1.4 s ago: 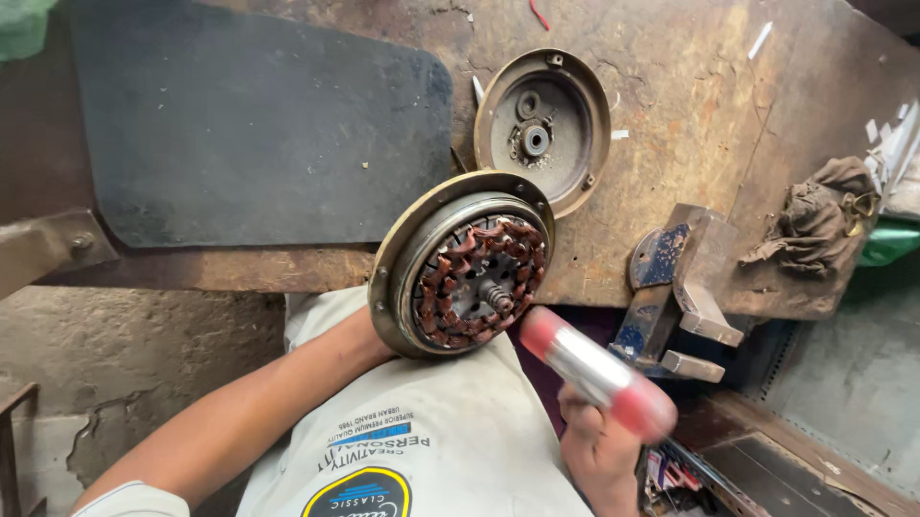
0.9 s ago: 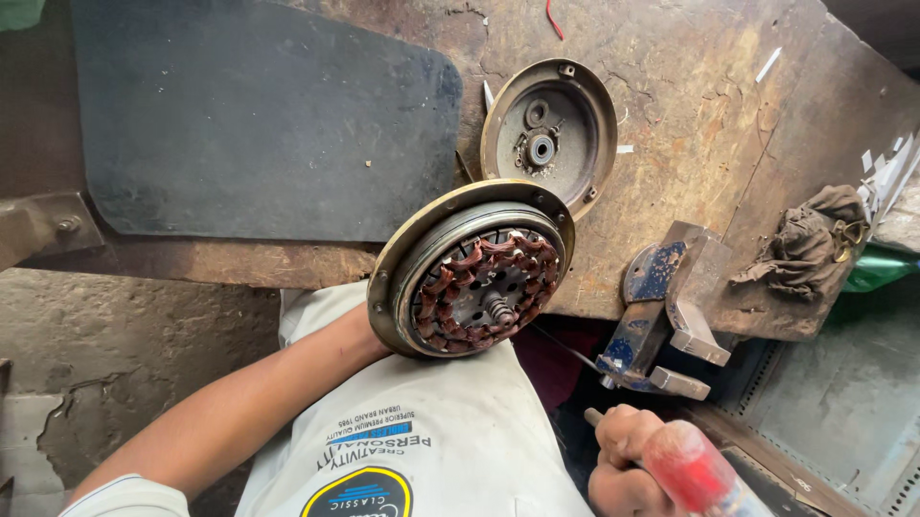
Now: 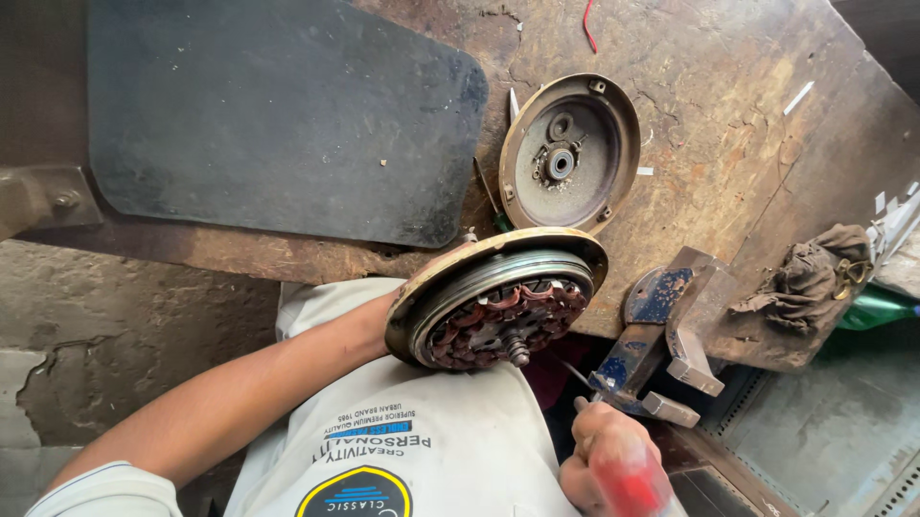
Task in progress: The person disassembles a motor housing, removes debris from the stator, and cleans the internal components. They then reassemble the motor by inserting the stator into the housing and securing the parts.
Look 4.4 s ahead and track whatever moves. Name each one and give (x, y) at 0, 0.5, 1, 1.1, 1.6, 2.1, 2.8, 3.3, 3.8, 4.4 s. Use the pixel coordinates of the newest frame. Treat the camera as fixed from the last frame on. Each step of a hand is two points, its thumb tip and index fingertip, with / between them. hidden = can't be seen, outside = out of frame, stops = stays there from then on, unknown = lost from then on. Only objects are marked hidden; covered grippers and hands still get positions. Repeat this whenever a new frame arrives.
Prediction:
motor housing with copper-wound stator: (497, 299) (480, 294) (471, 296) (478, 307) (500, 323) (517, 341) (528, 324) (529, 333) (487, 305) (463, 301)
metal mallet with red tips: (628, 471) (638, 285) (625, 248) stops
left hand: (478, 268)/(521, 277) (460, 253)/(503, 261) (460, 247)/(503, 258) (472, 250)/(521, 265) (455, 394)/(468, 270) (481, 373)/(478, 295) (496, 366)/(496, 280) (499, 361)/(471, 278) (462, 332)/(427, 247) (442, 332)/(430, 252)
right hand: (580, 423)/(586, 426) (609, 313)/(606, 321) (608, 294)/(638, 281) (599, 319)/(637, 268) (515, 355)/(567, 290) (516, 373)/(581, 334) (526, 358)/(579, 318) (524, 366)/(600, 330) (513, 319)/(569, 249) (525, 290)/(534, 234)

